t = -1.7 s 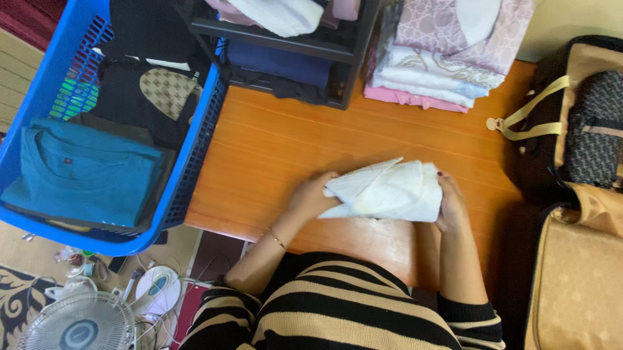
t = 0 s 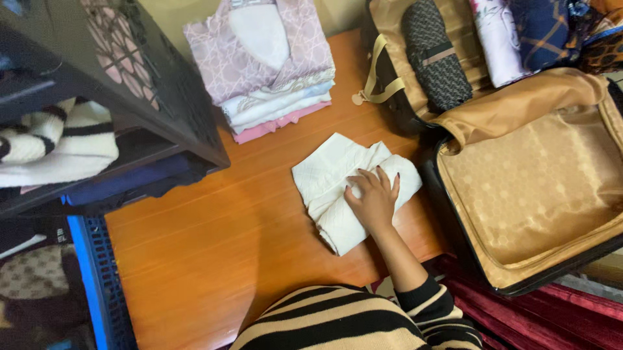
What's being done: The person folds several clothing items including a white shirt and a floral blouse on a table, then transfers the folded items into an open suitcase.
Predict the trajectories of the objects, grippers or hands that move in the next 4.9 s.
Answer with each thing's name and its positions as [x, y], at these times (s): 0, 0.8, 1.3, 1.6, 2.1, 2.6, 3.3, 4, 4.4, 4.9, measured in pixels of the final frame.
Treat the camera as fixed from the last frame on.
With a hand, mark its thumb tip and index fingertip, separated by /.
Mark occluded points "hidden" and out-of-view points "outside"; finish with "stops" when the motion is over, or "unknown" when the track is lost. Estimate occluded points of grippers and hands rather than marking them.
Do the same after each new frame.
white button-up shirt: [355, 192] [271, 244] [282, 244] [280, 245] [257, 251] [262, 243] [245, 239] [236, 244] [226, 251] [233, 247]
right hand: [347, 190]/[351, 182] [272, 246]/[273, 239] [319, 233]/[319, 233] [330, 227]/[342, 215] [292, 246]/[302, 205] [343, 212]/[339, 188] [345, 202]/[353, 174] [356, 206]/[365, 187] [313, 235]/[311, 215] [364, 265]/[338, 231]

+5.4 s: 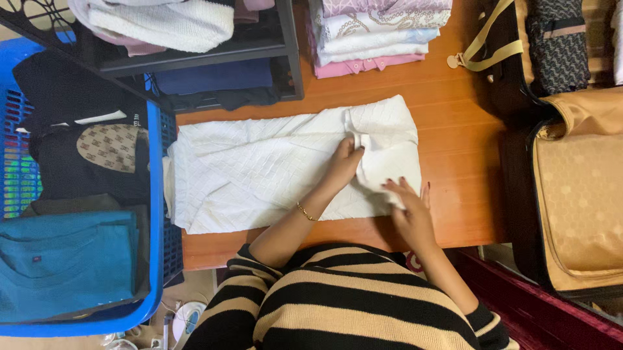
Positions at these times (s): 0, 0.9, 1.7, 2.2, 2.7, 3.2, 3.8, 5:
white button-up shirt: [297, 167] [291, 168] [292, 168] [309, 169] [312, 157] [298, 161] [295, 161] [299, 166]
left hand: [365, 150]/[362, 145] [356, 143]/[354, 152] [368, 163]/[356, 136] [392, 169]/[377, 138] [385, 160]/[376, 145] [325, 149]/[319, 146] [335, 170]/[327, 146] [322, 141]/[314, 133]
right hand: [395, 205]/[383, 189] [385, 160]/[380, 146] [409, 155]/[427, 139] [419, 170]/[418, 159] [376, 180]/[388, 155] [345, 183]/[342, 162] [343, 193]/[341, 168] [364, 223]/[364, 210]

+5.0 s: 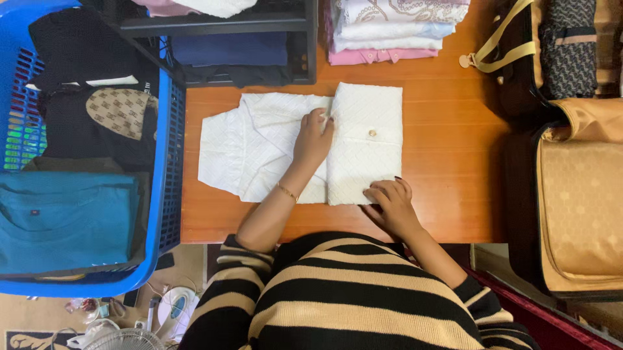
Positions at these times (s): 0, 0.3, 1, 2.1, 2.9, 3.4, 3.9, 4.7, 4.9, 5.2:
white button-up shirt: [307, 146] [304, 145] [303, 145] [301, 141] [369, 154] [337, 150] [333, 156] [335, 157] [336, 157] [400, 139]
left hand: [332, 124]/[324, 116] [327, 116]/[322, 113] [329, 100]/[321, 99] [346, 143]/[338, 119] [397, 163]/[402, 139] [327, 159]/[336, 156] [304, 154]/[298, 148] [295, 155]/[286, 151] [297, 157]/[289, 154] [299, 155]/[293, 150]
right hand: [366, 207]/[367, 193] [366, 200]/[364, 193] [330, 185]/[340, 184] [362, 174]/[375, 152] [432, 169]/[446, 152] [339, 182]/[346, 143] [365, 158]/[361, 148] [358, 155]/[365, 139] [359, 152]/[357, 150] [423, 143]/[427, 130]

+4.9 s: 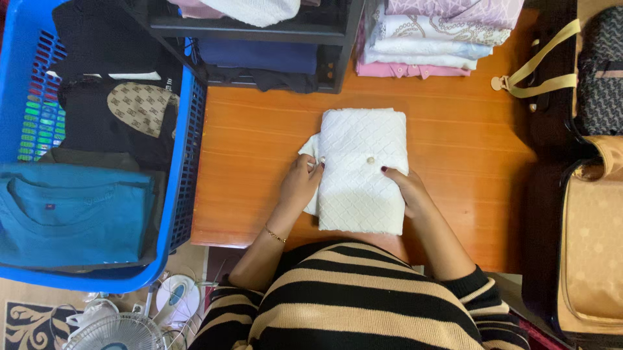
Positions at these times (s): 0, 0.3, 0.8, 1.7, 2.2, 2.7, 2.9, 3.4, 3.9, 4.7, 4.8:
white button-up shirt: [360, 171] [432, 161] [416, 174] [399, 173] [399, 172] [404, 160] [403, 162] [442, 122] [401, 156] stops
left hand: [321, 168]/[313, 163] [323, 167]/[316, 160] [323, 165]/[320, 159] [341, 172]/[334, 169] [361, 136]/[351, 127] [363, 114]/[356, 111] [363, 115]/[356, 112] [367, 111]/[365, 106] [346, 168]/[346, 157] [348, 148]/[343, 142] [339, 147]/[332, 145]
right hand: [386, 169]/[382, 166] [456, 170]/[460, 156] [397, 213]/[402, 179] [451, 181]/[470, 169] [455, 165]/[460, 159] [465, 147]/[468, 146] [462, 149]/[468, 149] [505, 151]/[516, 146] [435, 196]/[439, 181] [431, 186]/[435, 188] [429, 193]/[432, 185]

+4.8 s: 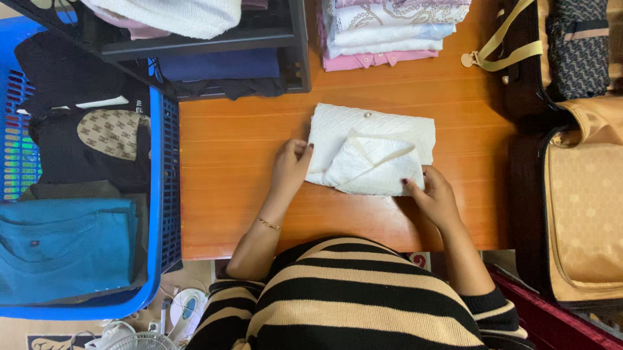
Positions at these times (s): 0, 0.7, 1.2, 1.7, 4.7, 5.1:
white button-up shirt: [372, 149] [381, 153] [382, 151] [382, 147] outside outside
left hand: [311, 146]/[305, 145] [342, 172]/[326, 174] [347, 201]/[341, 180] [344, 160]/[340, 157] outside outside
right hand: [406, 181]/[409, 172] [415, 179]/[414, 169] [416, 158]/[417, 151] [421, 157]/[428, 159] outside outside

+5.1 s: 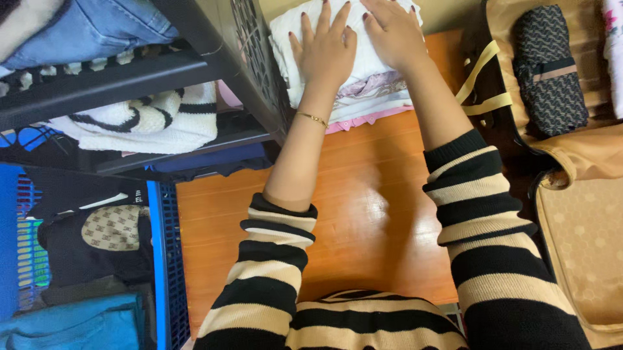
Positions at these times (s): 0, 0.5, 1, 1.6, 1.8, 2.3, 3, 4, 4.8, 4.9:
white and pink floral blouse: [615, 56] [615, 56] [615, 56] outside outside outside [445, 200] [327, 242] [347, 226] [350, 225]
left hand: [347, 32]/[346, 3] [349, 33]/[346, 7] [352, 21]/outside [445, 196]/[461, 184] [444, 214]/[459, 202] [446, 213]/[459, 202] [356, 205]/[387, 194] [311, 266]/[325, 261] [331, 228]/[322, 208] [328, 231]/[317, 209]
right hand: [368, 18]/outside [371, 19]/[368, 8] [466, 20]/[458, 5] [600, 106]/outside [591, 106]/outside outside [516, 200]/[483, 188] [372, 204]/[358, 190] [404, 223]/[411, 196] [417, 217]/[427, 194]

